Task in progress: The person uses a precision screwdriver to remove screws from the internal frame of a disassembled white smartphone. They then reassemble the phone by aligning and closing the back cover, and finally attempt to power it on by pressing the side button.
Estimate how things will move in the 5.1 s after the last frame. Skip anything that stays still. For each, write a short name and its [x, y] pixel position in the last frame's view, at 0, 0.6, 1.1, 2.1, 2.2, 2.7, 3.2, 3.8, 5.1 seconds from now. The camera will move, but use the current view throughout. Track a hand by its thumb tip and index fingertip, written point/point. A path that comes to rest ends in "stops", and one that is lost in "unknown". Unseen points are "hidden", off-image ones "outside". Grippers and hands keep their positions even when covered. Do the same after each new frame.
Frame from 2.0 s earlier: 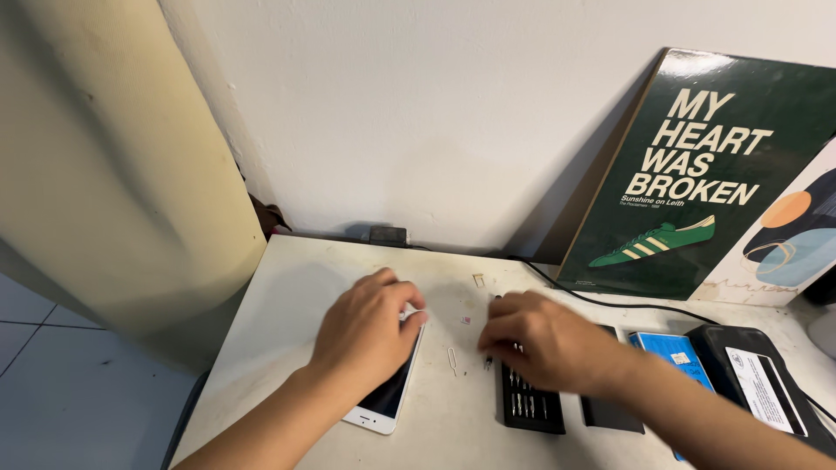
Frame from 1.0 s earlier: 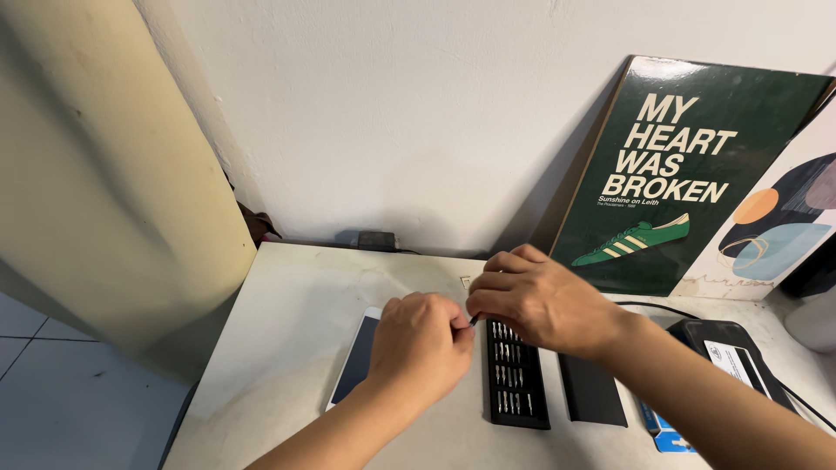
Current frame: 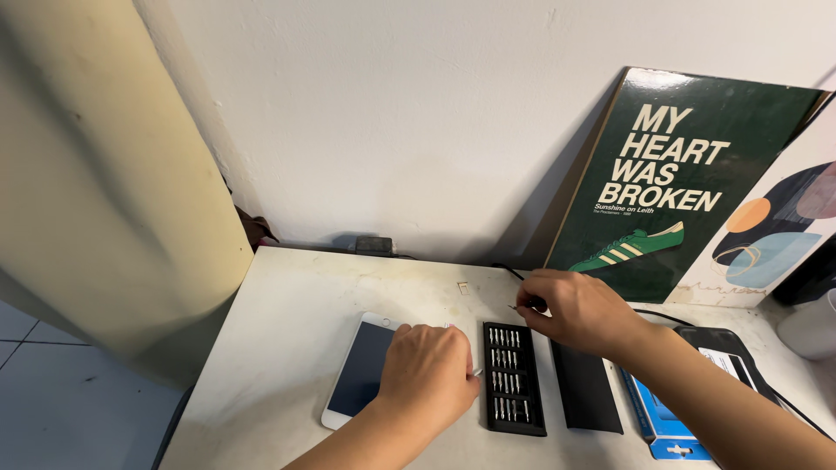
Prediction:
black precision screwdriver: [538, 303] [518, 290] [513, 280] [506, 298] [510, 318] [512, 351] [511, 342] [541, 288] [529, 271]
left hand: [468, 377]/[458, 378] [471, 288]/[476, 292] [454, 251]/[468, 249] [461, 308]/[457, 306] [451, 346]/[444, 346] [443, 378]/[440, 384] [451, 357]/[450, 350] [448, 262]/[472, 280] [441, 231]/[454, 245]
right hand: [526, 316]/[527, 306] [482, 300]/[486, 285] [490, 279]/[478, 274] [483, 300]/[470, 295] [485, 326]/[480, 320] [497, 366]/[494, 359] [491, 358]/[488, 346] [506, 286]/[502, 266] [499, 262]/[494, 231]

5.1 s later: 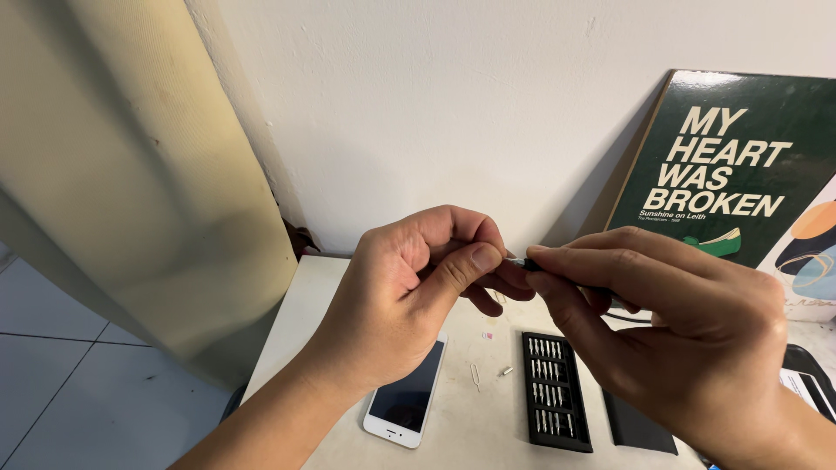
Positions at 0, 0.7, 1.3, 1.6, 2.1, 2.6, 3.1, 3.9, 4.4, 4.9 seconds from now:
white smartphone: [408, 388] [408, 388] [408, 388] [408, 388] [408, 388] [408, 388] [408, 388] [414, 361] [443, 282] [445, 286]
black precision screwdriver: [581, 286] [579, 289] [589, 291] [589, 293] [583, 287] [578, 289] [579, 289] [564, 293] [578, 273] [565, 301]
tiny phone screw: hidden hidden hidden hidden hidden hidden [497, 245] [505, 256] [510, 261] [491, 292]
left hand: [491, 245]/[503, 258] [488, 247]/[503, 260] [490, 242]/[509, 252] [497, 246]/[511, 254] [496, 248]/[518, 244] [498, 255]/[516, 250] [483, 260]/[495, 247] [433, 378]/[402, 330] [475, 332]/[452, 262] [471, 333]/[472, 258]
right hand: [550, 276]/[545, 245] [543, 282]/[539, 253] [539, 273]/[538, 252] [538, 275]/[536, 258] [536, 269]/[522, 260] [531, 277]/[514, 274] [536, 278]/[522, 276] [533, 278]/[523, 277] [537, 280]/[538, 263] [529, 309]/[527, 287]

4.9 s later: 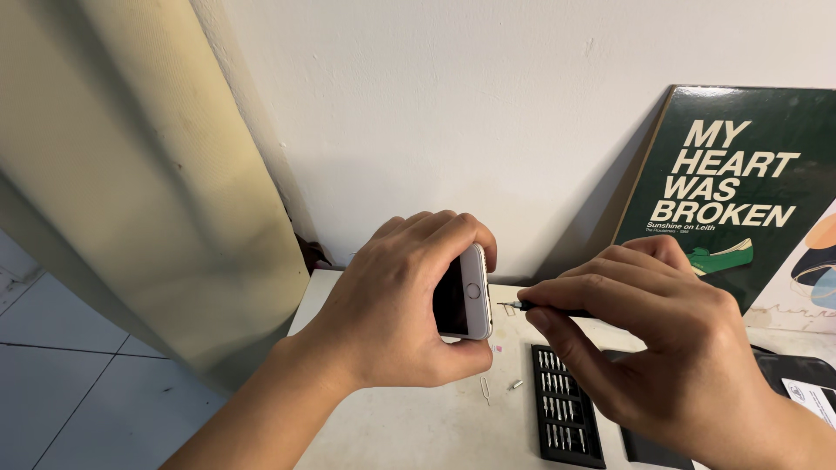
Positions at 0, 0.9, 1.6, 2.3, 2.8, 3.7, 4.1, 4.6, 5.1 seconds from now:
white smartphone: [455, 296] [453, 299] [456, 318] [455, 319] [457, 320] [463, 307] [484, 307] [511, 323] [511, 320]
black precision screwdriver: [572, 311] [576, 313] [575, 321] [571, 323] [570, 324] [589, 311] [613, 293] [610, 239] [607, 230]
left hand: [480, 342]/[480, 270] [482, 347]/[500, 259] [482, 357]/[515, 291] [478, 358]/[508, 296] [480, 359]/[508, 298] [492, 354]/[485, 273] [534, 361]/[490, 272] [572, 375]/[527, 303] [580, 376]/[528, 304]
right hand: [537, 319]/[534, 298] [543, 322]/[538, 293] [545, 331]/[533, 296] [541, 335]/[529, 308] [539, 336]/[524, 309] [563, 335]/[555, 308] [577, 296]/[602, 290] [591, 262]/[591, 253] [583, 240]/[592, 234]

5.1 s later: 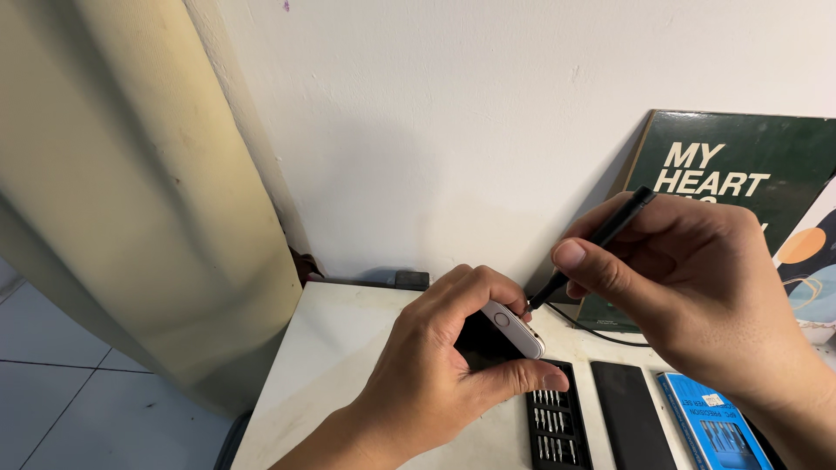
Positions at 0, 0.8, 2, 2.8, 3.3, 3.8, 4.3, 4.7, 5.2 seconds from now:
white smartphone: hidden hidden [439, 411] [426, 418] [445, 427] stops
black precision screwdriver: [589, 248] [583, 240] [607, 321] [496, 434] [504, 431] stops
left hand: [565, 388]/[516, 319] [527, 327]/[517, 312] [454, 367]/[440, 348] [439, 376]/[419, 353] [481, 364]/[470, 346] [527, 405]/[519, 392] [535, 391]/[520, 391] [504, 348]/[511, 356] [490, 340]/[498, 341]
right hand: [568, 256]/[576, 251] [597, 248]/[627, 171] [612, 330]/[611, 312] [486, 429]/[484, 380] [634, 390]/[630, 372] [662, 412]/[660, 402] [617, 369]/[622, 360] [520, 347]/[529, 334] [507, 349]/[514, 336]

